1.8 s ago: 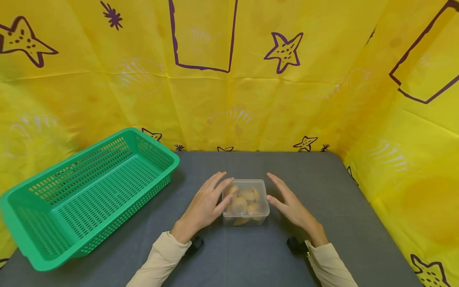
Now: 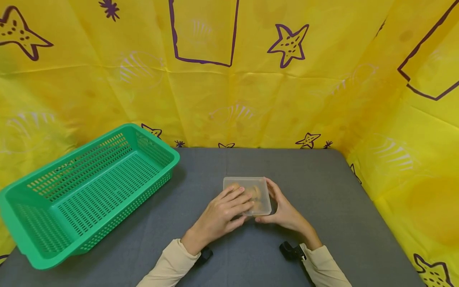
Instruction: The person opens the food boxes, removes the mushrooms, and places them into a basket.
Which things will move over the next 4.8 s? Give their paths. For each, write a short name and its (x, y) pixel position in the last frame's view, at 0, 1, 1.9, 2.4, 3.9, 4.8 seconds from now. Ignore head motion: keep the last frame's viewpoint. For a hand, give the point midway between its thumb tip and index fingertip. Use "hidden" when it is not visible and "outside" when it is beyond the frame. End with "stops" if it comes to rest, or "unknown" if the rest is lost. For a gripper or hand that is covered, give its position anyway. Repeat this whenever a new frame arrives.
left hand: (248, 212) (248, 213) (249, 211) (249, 211) (230, 189) (224, 184)

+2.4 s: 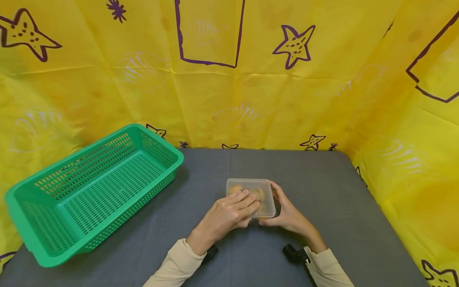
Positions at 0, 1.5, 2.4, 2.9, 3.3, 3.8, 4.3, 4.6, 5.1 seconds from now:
left hand: (253, 212) (234, 190) (228, 185) (235, 193) (235, 193) (236, 194) (228, 186) (225, 186) (228, 192)

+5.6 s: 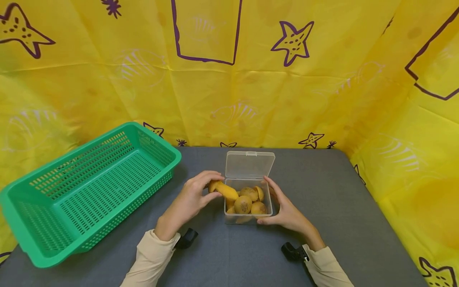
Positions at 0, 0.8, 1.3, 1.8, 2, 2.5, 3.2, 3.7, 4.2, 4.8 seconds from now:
yellow-brown mushroom: (224, 191) (214, 185) (193, 175) (173, 173) (164, 172) (139, 175) (123, 190) (120, 195) (120, 197) (119, 202)
left hand: (220, 189) (210, 185) (186, 179) (165, 177) (155, 176) (132, 178) (117, 191) (118, 196) (117, 194) (117, 192)

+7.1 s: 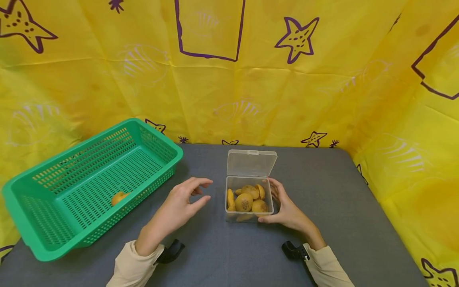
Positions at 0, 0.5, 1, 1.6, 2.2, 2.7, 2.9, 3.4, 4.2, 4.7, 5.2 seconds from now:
yellow-brown mushroom: (244, 203) (244, 203) (244, 203) (244, 202) (241, 199) (233, 190) (230, 189) (230, 192) (223, 193) (201, 178) (175, 167)
left hand: (208, 192) (226, 198) (235, 200) (242, 202) (243, 199) (233, 189) (230, 188) (229, 191) (220, 196) (197, 182) (170, 170)

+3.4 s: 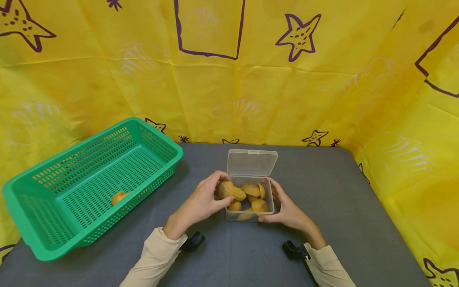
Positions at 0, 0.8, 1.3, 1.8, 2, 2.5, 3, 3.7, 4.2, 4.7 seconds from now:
yellow-brown mushroom: (231, 191) (223, 192) (202, 177) (175, 167) (163, 163) (144, 162) (139, 167) (144, 171) (145, 172) (146, 175)
left hand: (230, 191) (220, 196) (198, 181) (170, 170) (159, 166) (140, 165) (134, 170) (141, 172) (144, 172) (146, 173)

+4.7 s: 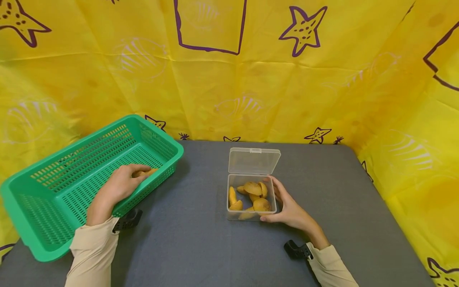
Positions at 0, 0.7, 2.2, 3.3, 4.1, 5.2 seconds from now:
left hand: (146, 172) (150, 162) (220, 181) (253, 192) (255, 196) (255, 198)

